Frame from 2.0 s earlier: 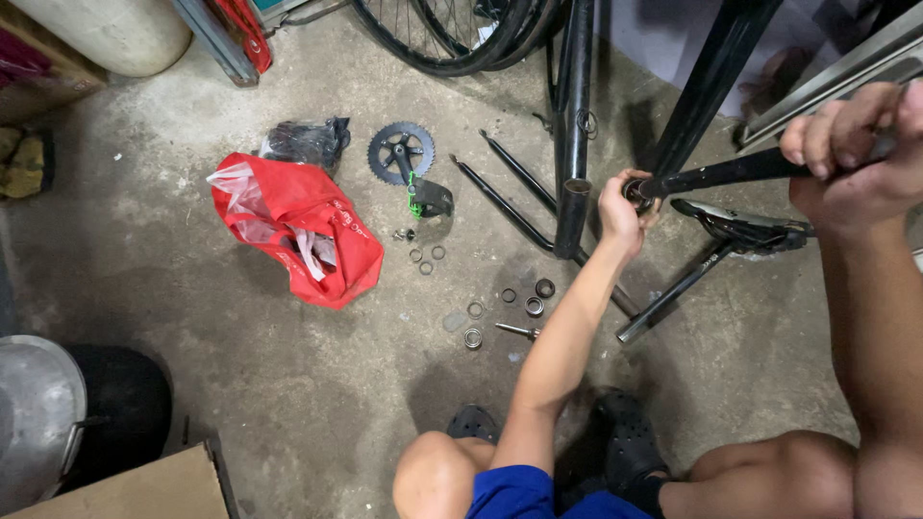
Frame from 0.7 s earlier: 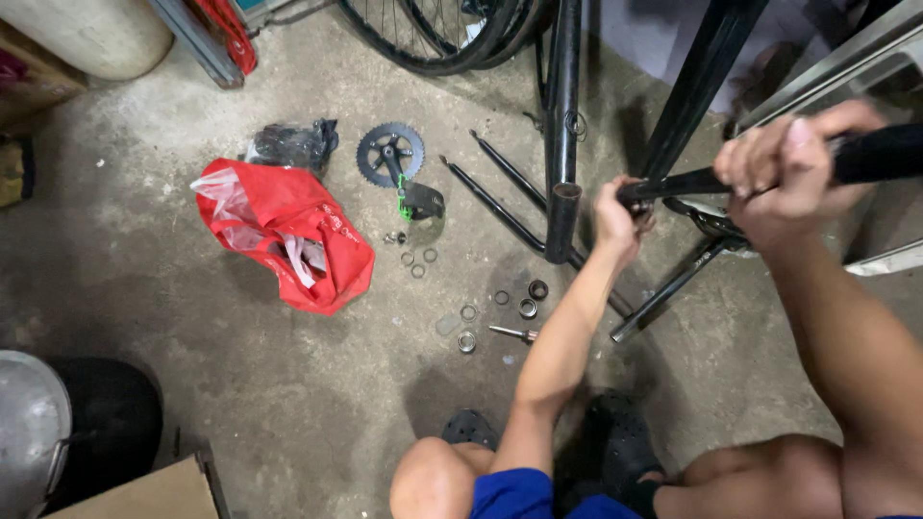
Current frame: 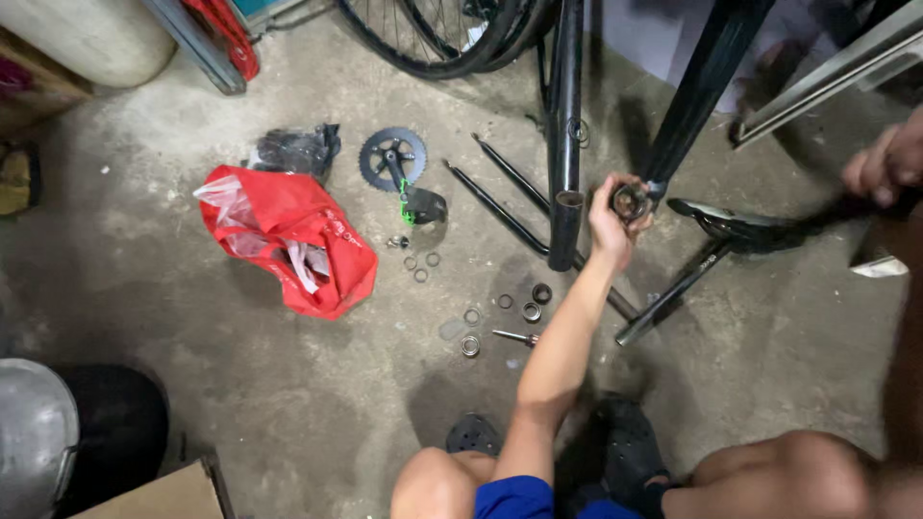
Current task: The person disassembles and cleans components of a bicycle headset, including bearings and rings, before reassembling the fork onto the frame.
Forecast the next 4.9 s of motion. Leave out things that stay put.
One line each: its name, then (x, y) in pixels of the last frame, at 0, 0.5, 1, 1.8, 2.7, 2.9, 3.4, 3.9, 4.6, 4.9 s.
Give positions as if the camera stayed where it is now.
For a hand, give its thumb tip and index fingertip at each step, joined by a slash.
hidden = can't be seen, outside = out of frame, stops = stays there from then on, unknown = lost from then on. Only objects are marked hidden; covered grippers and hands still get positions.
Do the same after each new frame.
black handlebar tube: (883, 199) (766, 227) (854, 207) (877, 225) (704, 305) (686, 313) (653, 313) (645, 314) stops
black headset bearing cup: (627, 202) (655, 201) (730, 224) (717, 240) (698, 270) (680, 263) (541, 296) (504, 272) (540, 238) (581, 225)
screwdriver with stars-and-stripes handle: (528, 339) (528, 339) (528, 339) (528, 339) (528, 339) (528, 339) (528, 339) (528, 339) (649, 362) (768, 270)
left hand: (607, 181)/(631, 184) (631, 178)/(657, 179) (706, 205)/(727, 208) (664, 207)/(728, 223) (656, 218)/(722, 278) (642, 208)/(695, 270) (539, 276)/(548, 289) (487, 260)/(508, 255) (528, 249)/(536, 214) (568, 242)/(586, 203)
right hand: (839, 166)/(860, 154) (751, 246)/(758, 242) (776, 254)/(772, 239) (785, 261)/(768, 245) (669, 285)/(675, 258) (655, 308)/(661, 280) (674, 323)/(673, 294) (629, 331)/(620, 323) (705, 352)/(678, 336) (829, 305)/(797, 269)

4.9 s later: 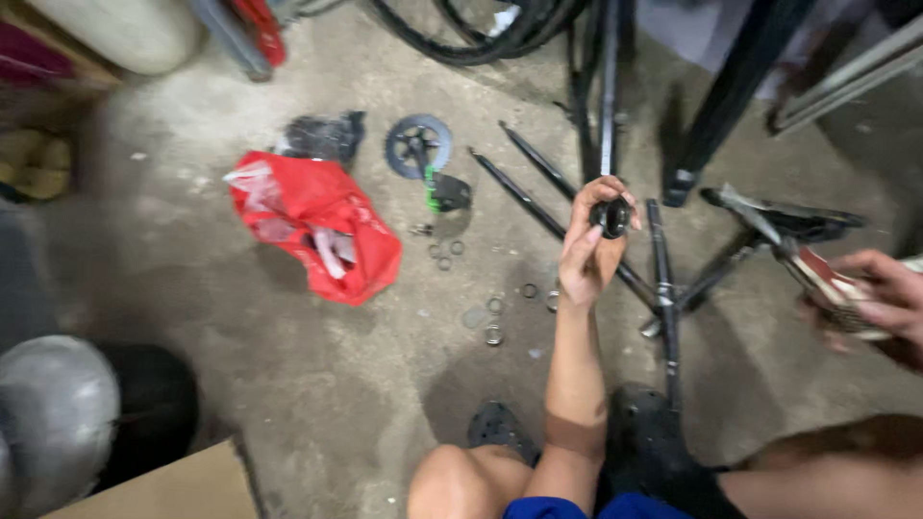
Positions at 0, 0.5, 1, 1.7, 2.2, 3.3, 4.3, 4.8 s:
black headset bearing cup: (611, 216) (699, 230) (704, 237) (705, 233) (697, 234) (706, 247) (701, 239) (714, 251)
screwdriver with stars-and-stripes handle: (808, 267) (886, 223) (828, 207) (852, 200) (863, 199) (851, 206) (873, 232) (866, 237)
left hand: (597, 233)/(617, 194) (670, 205)/(700, 208) (677, 206)/(709, 220) (693, 215)/(712, 222) (684, 213)/(705, 223) (694, 203)/(716, 229) (692, 218)/(707, 223) (703, 223)/(719, 242)
right hand: (863, 305)/(830, 267) (894, 214)/(869, 230) (835, 180)/(821, 208) (855, 176)/(839, 209) (907, 167)/(859, 222) (898, 171)/(869, 226) outside/(922, 264) outside/(888, 271)

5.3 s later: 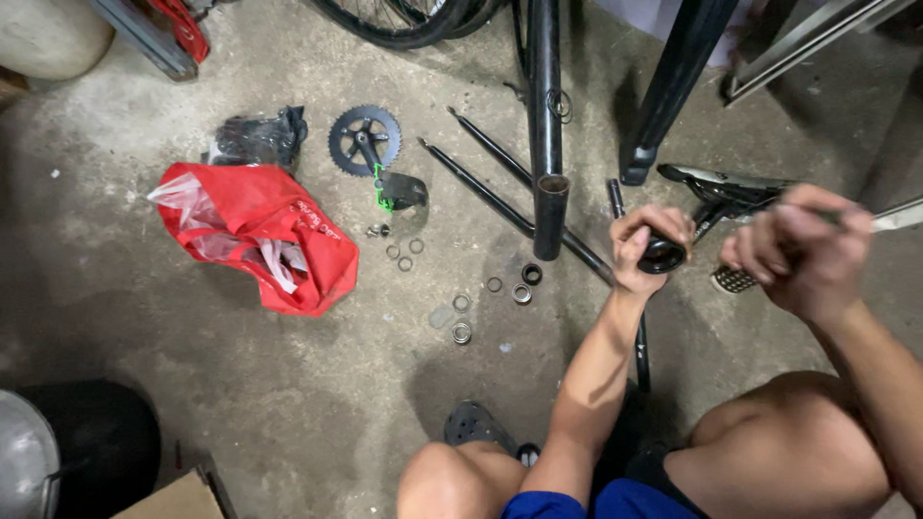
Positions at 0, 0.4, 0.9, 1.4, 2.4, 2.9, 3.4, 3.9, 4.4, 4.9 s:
black headset bearing cup: (660, 252) (678, 242) (694, 233) (693, 235) (700, 222) (700, 217) (600, 91) (628, 85) (622, 103) (630, 109)
screwdriver with stars-and-stripes handle: (786, 248) (759, 265) (768, 262) (773, 259) (763, 242) (755, 225) (667, 97) (661, 93) (651, 95) (658, 111)
left hand: (641, 233)/(681, 239) (629, 235)/(683, 222) (671, 232)/(687, 211) (652, 233)/(685, 207) (683, 218)/(689, 201) (712, 267)/(694, 187) (637, 120)/(607, 44) (611, 178)/(569, 85) (672, 168)/(577, 104) (679, 142)/(594, 102)
right hand: (795, 213)/(803, 257) (710, 266)/(701, 251) (718, 248)/(708, 225) (716, 249)/(713, 232) (720, 226)/(713, 216) (733, 204)/(709, 223) (629, 88)/(620, 101) (657, 45)/(621, 89) (661, 51)/(623, 109) (670, 84)/(616, 123)

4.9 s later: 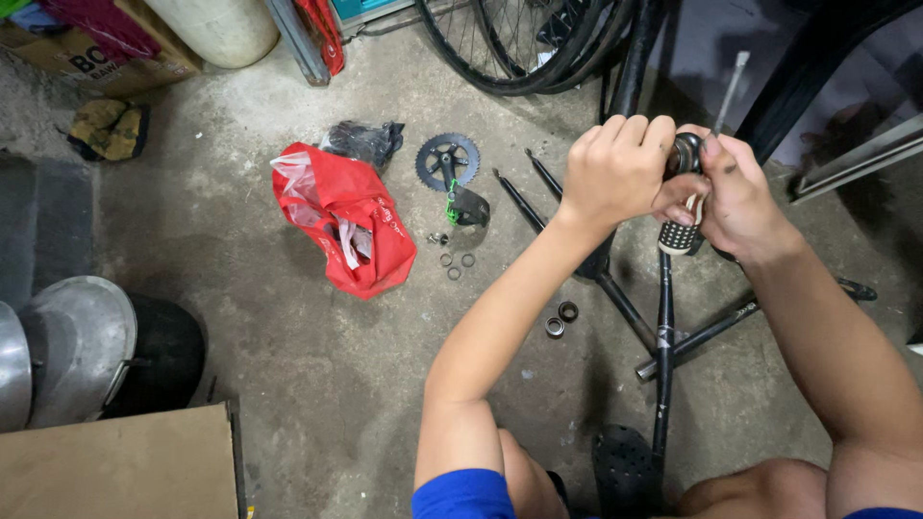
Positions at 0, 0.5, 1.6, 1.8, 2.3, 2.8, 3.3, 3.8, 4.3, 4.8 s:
black headset bearing cup: (684, 153) (686, 143) (682, 159) (684, 154) (696, 174) (723, 155) (716, 156) (714, 140) (712, 142) (722, 132)
screwdriver with stars-and-stripes handle: (707, 159) (717, 157) (700, 168) (700, 168) (703, 177) (734, 161) (725, 164) (738, 166) (725, 180) (747, 153)
left hand: (719, 182)/(655, 143) (694, 133)/(665, 139) (698, 172)/(660, 165) (688, 158)/(665, 164) (686, 152)/(689, 148) (656, 164)/(639, 158) (706, 188)/(723, 128) (710, 161)/(715, 112) (715, 123)/(706, 119) (690, 156)/(688, 123)
right hand: (719, 137)/(671, 164) (712, 139)/(682, 153) (704, 127)/(682, 168) (704, 131)/(681, 171) (688, 190)/(699, 160) (776, 131)/(708, 159) (761, 111)/(701, 155) (753, 122)/(719, 147) (731, 143)/(715, 139) (773, 98)/(705, 132)

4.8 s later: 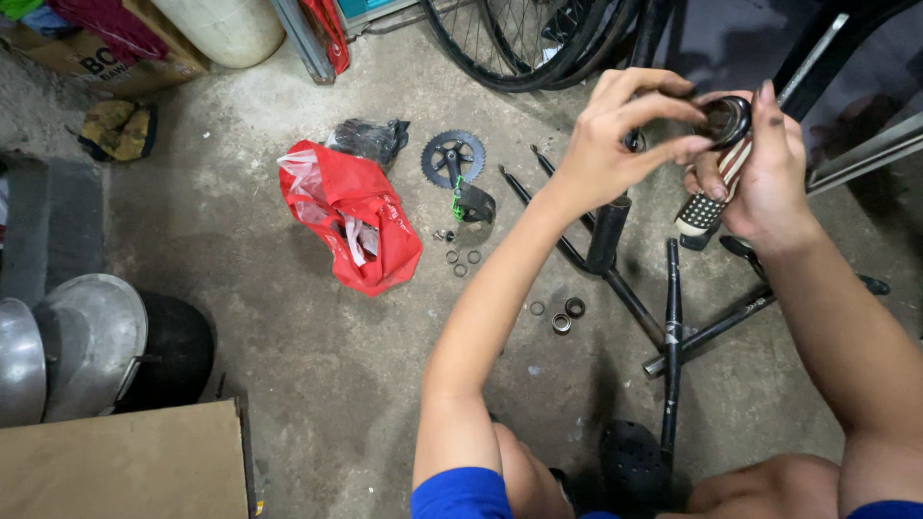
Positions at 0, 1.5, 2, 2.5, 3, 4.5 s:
black headset bearing cup: (725, 120) (723, 132) (716, 122) (750, 124) (714, 126) (669, 123)
screwdriver with stars-and-stripes handle: (750, 141) (732, 144) (736, 137) (756, 143) (722, 142) (719, 152)
left hand: (694, 143)/(691, 110) (700, 160)/(704, 132) (701, 137)/(696, 123) (664, 127)/(651, 145) (715, 153)/(706, 132) (666, 158)/(671, 101)
right hand: (776, 85)/(708, 121) (780, 91)/(711, 149) (737, 105)/(707, 115) (789, 84)/(717, 142) (755, 93)/(705, 147) (743, 105)/(688, 132)

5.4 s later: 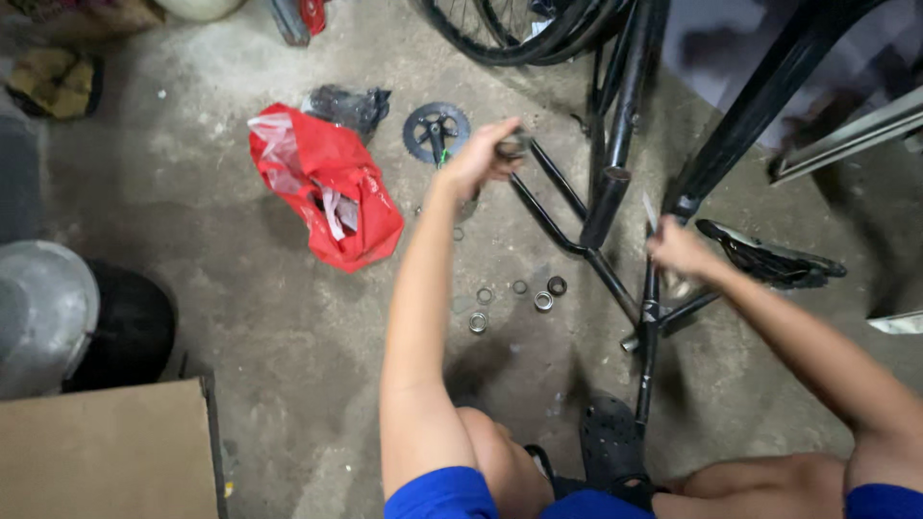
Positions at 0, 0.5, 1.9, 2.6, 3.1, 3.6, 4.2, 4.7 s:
black headset bearing cup: (512, 144) (445, 214) (549, 166) (587, 135) (599, 124) (660, 129) (702, 138) (701, 130)
screwdriver with stars-and-stripes handle: (663, 252) (574, 311) (586, 309) stops
thin dark metal rings: (633, 120) hidden (659, 119) (654, 120) (659, 106) (731, 132) (756, 137) (725, 132)
left hand: (511, 114)/(522, 134) (456, 198)/(449, 227) (551, 149)/(564, 151) (583, 116)/(604, 119) (600, 105)/(621, 104) (662, 103)/(685, 94) (723, 131)/(727, 134) (678, 103)/(724, 93)
right hand: (647, 238)/(657, 231) (559, 309)/(577, 277) (687, 113)/(676, 113) (670, 112)/(667, 117) (679, 104)/(676, 107) (764, 133)/(764, 133) (782, 134)/(777, 127) (749, 134)/(742, 126)

